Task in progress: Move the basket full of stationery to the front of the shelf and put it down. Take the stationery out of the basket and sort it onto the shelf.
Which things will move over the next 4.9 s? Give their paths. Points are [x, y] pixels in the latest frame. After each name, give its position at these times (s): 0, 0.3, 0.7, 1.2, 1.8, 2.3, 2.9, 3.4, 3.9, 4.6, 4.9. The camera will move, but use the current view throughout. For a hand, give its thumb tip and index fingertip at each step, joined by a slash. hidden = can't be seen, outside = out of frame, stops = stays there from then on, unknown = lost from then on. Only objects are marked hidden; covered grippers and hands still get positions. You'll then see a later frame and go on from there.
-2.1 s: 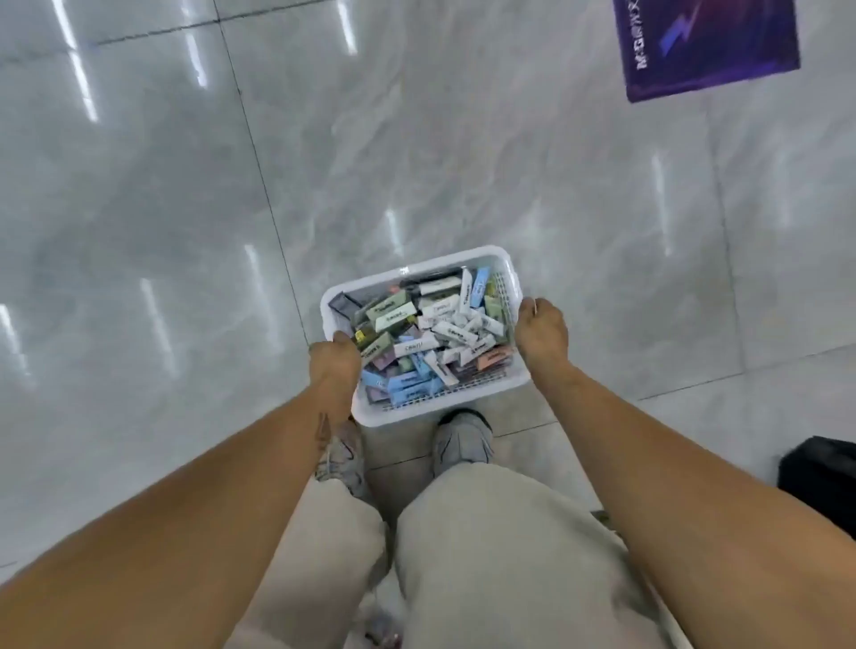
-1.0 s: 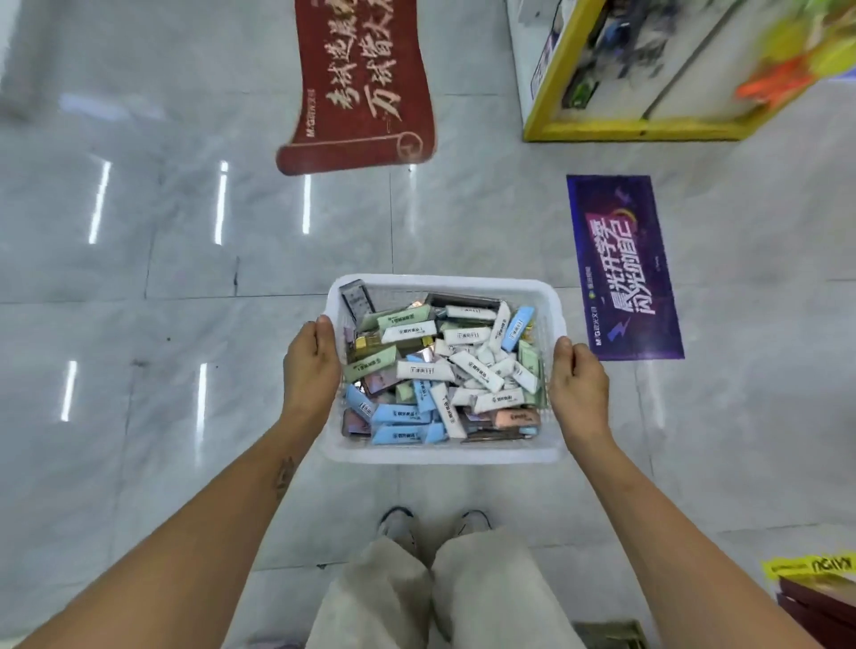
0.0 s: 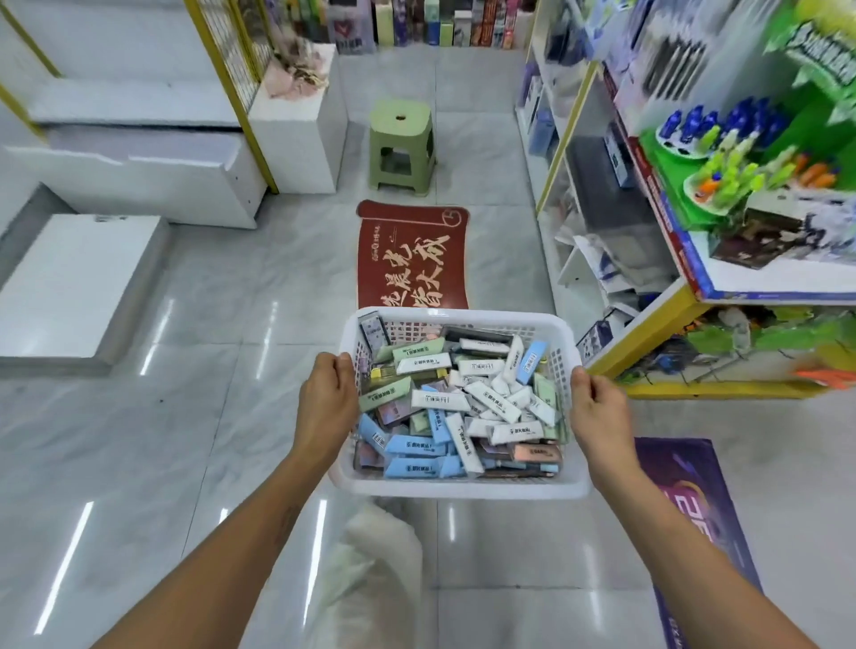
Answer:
white plastic basket of stationery: [460, 403] [445, 240] [464, 111] [442, 25] outside outside [504, 46] [501, 122] [498, 124] [494, 155] [493, 165]
left hand: [342, 339]/[348, 364] [359, 178]/[363, 201] [397, 63]/[401, 78] outside outside outside [516, 19]/[509, 21] [508, 97]/[502, 102] [502, 98]/[501, 104] [496, 135]/[494, 131] [495, 144]/[493, 141]
right hand: [575, 357]/[565, 390] [550, 219]/[536, 245] [543, 88]/[536, 107] [504, 11]/[494, 26] outside outside [518, 59]/[507, 59] [516, 134]/[506, 136] [513, 134]/[506, 142] [509, 165]/[502, 173] [503, 179]/[497, 185]

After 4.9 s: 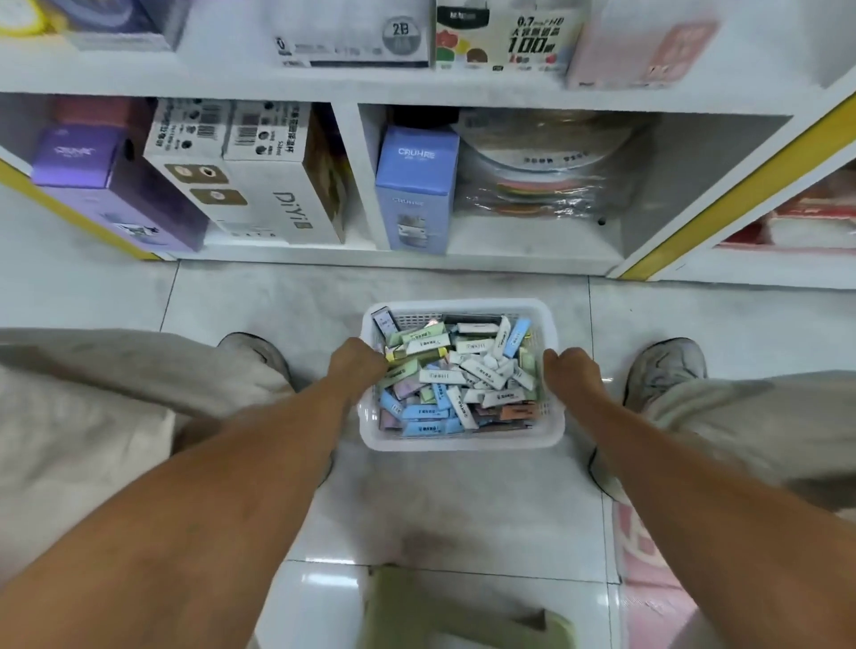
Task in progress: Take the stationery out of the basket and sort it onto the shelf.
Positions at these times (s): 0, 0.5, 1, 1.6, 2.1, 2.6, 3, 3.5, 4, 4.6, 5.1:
pink-capped pencil lead case: hidden hidden hidden hidden hidden hidden hidden hidden [461, 361] [499, 155] outside
yellow-capped pencil lead case: hidden hidden hidden hidden hidden hidden hidden hidden [441, 363] [443, 163] outside
blue mechanical pencil: hidden hidden hidden hidden hidden hidden hidden hidden [454, 314] [421, 139] outside
left hand: [380, 354]/[370, 362] [446, 396]/[431, 334] [445, 399]/[428, 339] [446, 390]/[440, 354] [449, 407]/[445, 364] [436, 389]/[438, 367] [440, 377]/[438, 357] [477, 382]/[471, 363] [465, 368]/[472, 347] [471, 137]/[497, 106] outside
right hand: [555, 353]/[555, 373] [521, 386]/[520, 353] [515, 393]/[509, 361] [515, 395]/[509, 361] [513, 394]/[509, 366] [514, 385]/[507, 357] [509, 376]/[503, 344] [465, 376]/[472, 338] [492, 357]/[486, 334] [506, 117]/[513, 123] outside

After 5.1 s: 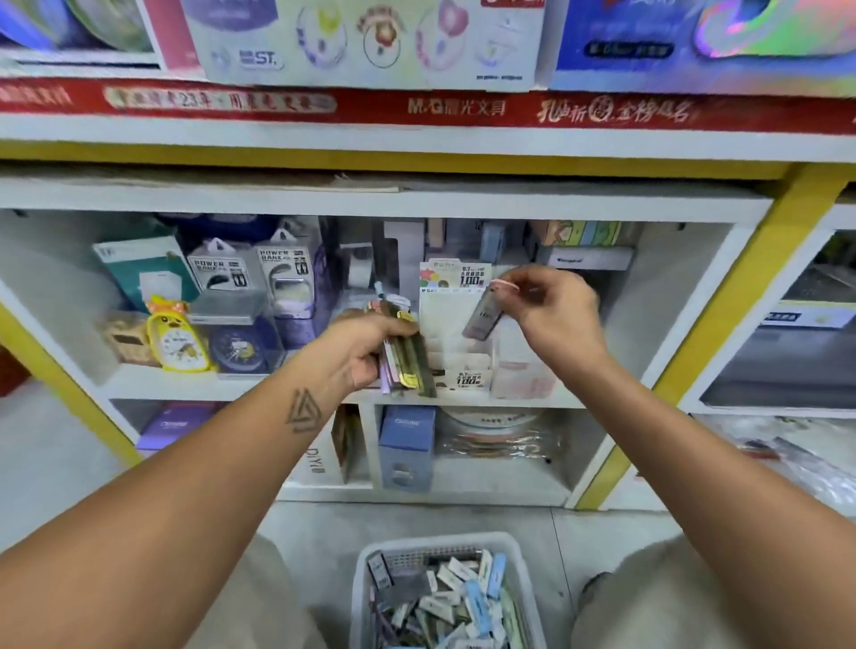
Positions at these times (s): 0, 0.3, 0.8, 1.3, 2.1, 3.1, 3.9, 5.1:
pink-capped pencil lead case: [487, 310] [441, 304] [431, 323] [430, 318] [428, 310] stops
yellow-capped pencil lead case: [405, 356] [393, 346] [390, 342] [430, 327] [460, 295] hidden [454, 312] [454, 312]
yellow-capped pencil lead case: [421, 368] [409, 355] [406, 355] [422, 343] [408, 330] [433, 333] [469, 305] hidden
pink-capped pencil lead case: hidden hidden hidden hidden [393, 337] [414, 337] [415, 328] [435, 316]
blue mechanical pencil: [383, 308] [368, 301] [361, 297] [395, 286] [376, 292] [390, 293] [390, 292] hidden
purple mechanical pencil: [384, 368] [374, 357] [369, 359] [402, 347] [388, 349] hidden hidden [414, 338]
left hand: [418, 335]/[415, 324] [406, 321]/[395, 313] [399, 319]/[386, 312] [432, 305]/[431, 299] [412, 304]/[406, 300] [431, 298]/[431, 303] [422, 306]/[425, 304] [434, 303]/[438, 308]
right hand: [495, 283]/[493, 283] [448, 284]/[448, 283] [452, 308]/[440, 307] [413, 323]/[419, 308] [464, 287]/[461, 281] [419, 326]/[432, 318] [473, 300]/[473, 294] [424, 322]/[432, 285]

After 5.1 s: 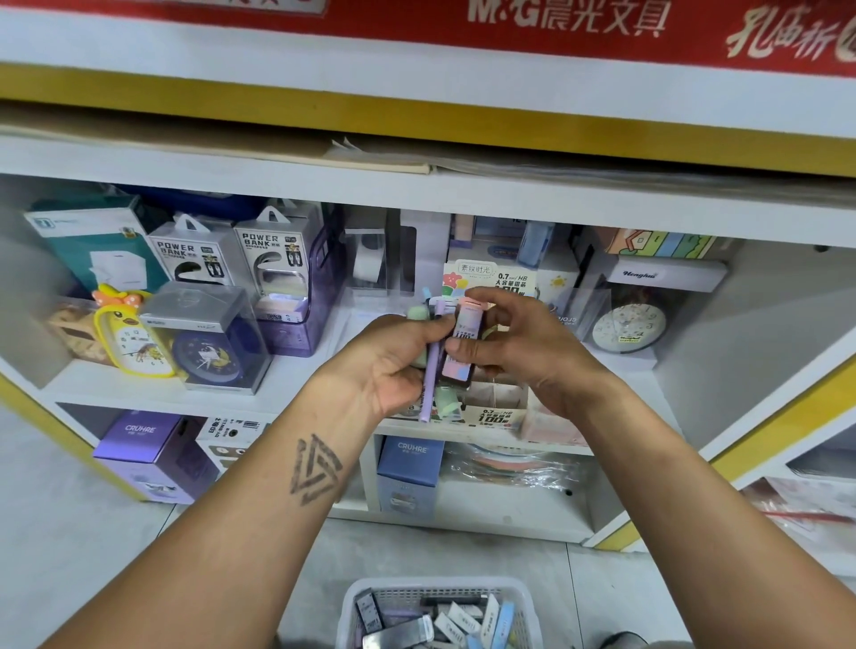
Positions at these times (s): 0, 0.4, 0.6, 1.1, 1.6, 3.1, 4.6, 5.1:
pink-capped pencil lead case: [461, 340] [477, 325] [464, 323] [458, 330] [451, 337] stops
white-capped pencil lead case: [443, 321] [402, 330] [406, 332] [430, 338] [516, 322] [511, 340] stops
blue mechanical pencil: hidden hidden hidden hidden [429, 336] [593, 306] hidden [545, 321]
purple mechanical pencil: [431, 368] [399, 366] [402, 366] [414, 369] [417, 363] [455, 378] [492, 374] [564, 322]
green eraser: hidden hidden hidden hidden [435, 390] [469, 398] [499, 402] [494, 397]
green eraser: hidden hidden hidden hidden hidden [457, 327] [483, 327] [472, 335]
white eraser: hidden hidden hidden hidden hidden hidden [502, 327] [486, 335]
left hand: [461, 324]/[465, 329] [410, 331]/[414, 324] [413, 332]/[417, 325] [442, 339]/[447, 334] [440, 338]/[447, 340] [499, 351]/[499, 345] [525, 346]/[532, 343] [500, 383]/[515, 359]
right hand: [447, 350]/[460, 297] [495, 298]/[494, 284] [483, 312]/[469, 295] [460, 308]/[451, 298] [541, 293]/[545, 281] [604, 278]/[608, 267] [538, 318]/[534, 319] [605, 296]/[593, 297]

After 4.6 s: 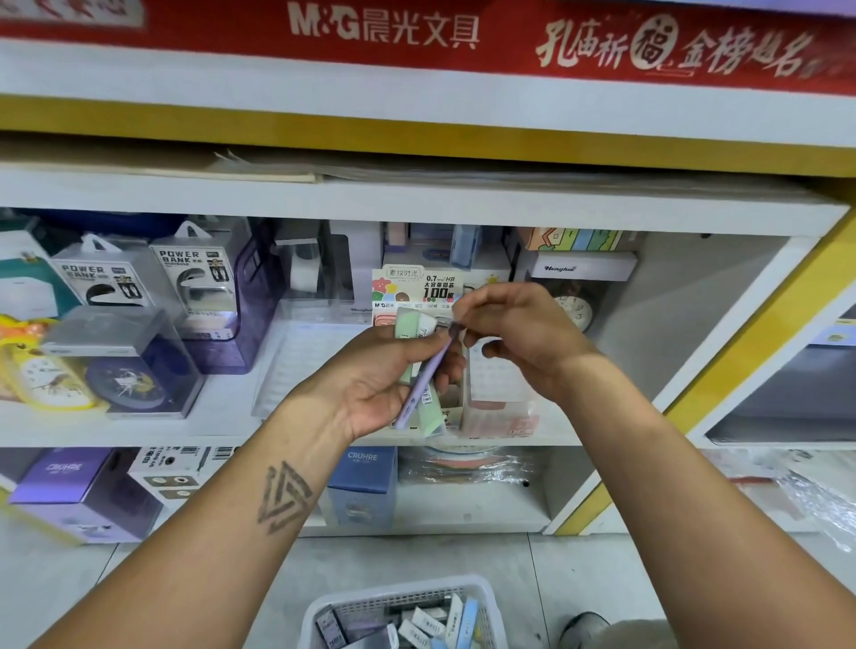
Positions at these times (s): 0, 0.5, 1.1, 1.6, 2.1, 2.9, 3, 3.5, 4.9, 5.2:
purple mechanical pencil: [428, 375] [496, 318] [485, 326] [491, 310] stops
green eraser: [427, 401] [423, 397] [415, 396] [387, 354] [398, 337] [338, 356] [315, 365] [275, 387] [263, 400] [263, 400]
green eraser: [407, 329] [398, 338] [390, 334] [344, 307] [321, 360] [263, 369] [242, 373] [195, 392] [279, 359] [273, 375]
white eraser: [425, 328] [412, 337] [403, 333] [354, 301] [312, 312] [245, 330] [231, 334] [172, 352] [182, 379] [187, 392]
left hand: [447, 345]/[456, 341] [429, 383]/[442, 358] [423, 375]/[433, 351] [394, 324]/[381, 305] [348, 333]/[347, 336] [265, 347]/[274, 345] [248, 352]/[258, 350] [193, 377]/[200, 369] [177, 366]/[204, 356] [194, 382]/[201, 362]
right hand: [460, 316]/[457, 318] [524, 290]/[514, 292] [502, 324]/[484, 288] [390, 378]/[398, 357] [420, 337]/[416, 324] [347, 351]/[343, 339] [332, 360]/[326, 348] [284, 376]/[276, 363] [294, 348]/[284, 339] [288, 366]/[274, 364]

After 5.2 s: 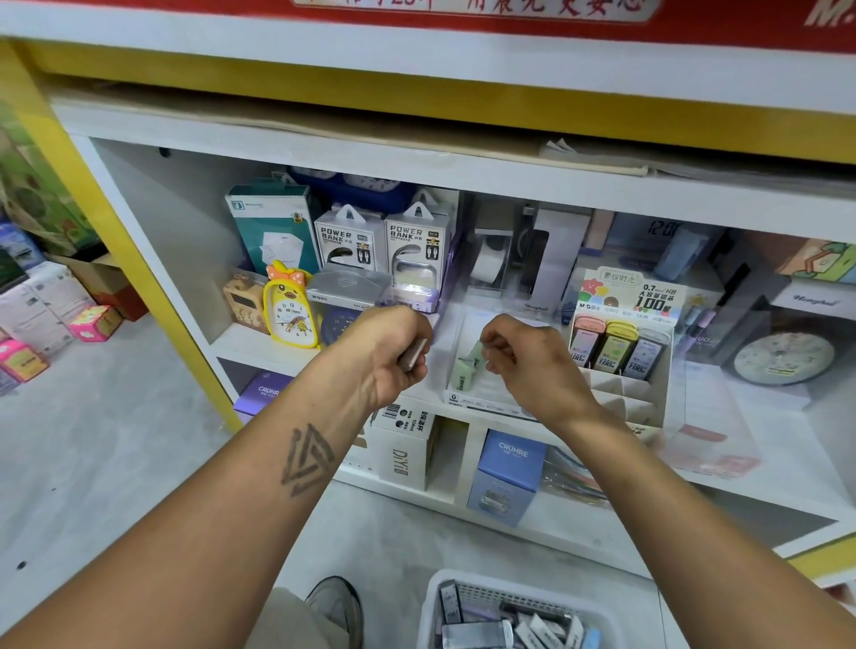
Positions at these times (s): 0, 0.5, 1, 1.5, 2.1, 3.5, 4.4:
white eraser: [413, 353] [457, 341] [498, 351] [501, 358] [487, 380] [481, 382] hidden
left hand: [424, 346]/[430, 330] [449, 359]/[456, 336] [487, 335]/[482, 314] [451, 365]/[474, 341] [437, 384]/[468, 356] [515, 635]/[513, 636] outside
right hand: [493, 349]/[485, 344] [494, 340]/[474, 316] [503, 356]/[513, 346] [516, 349]/[510, 346] [495, 374]/[487, 373] outside outside

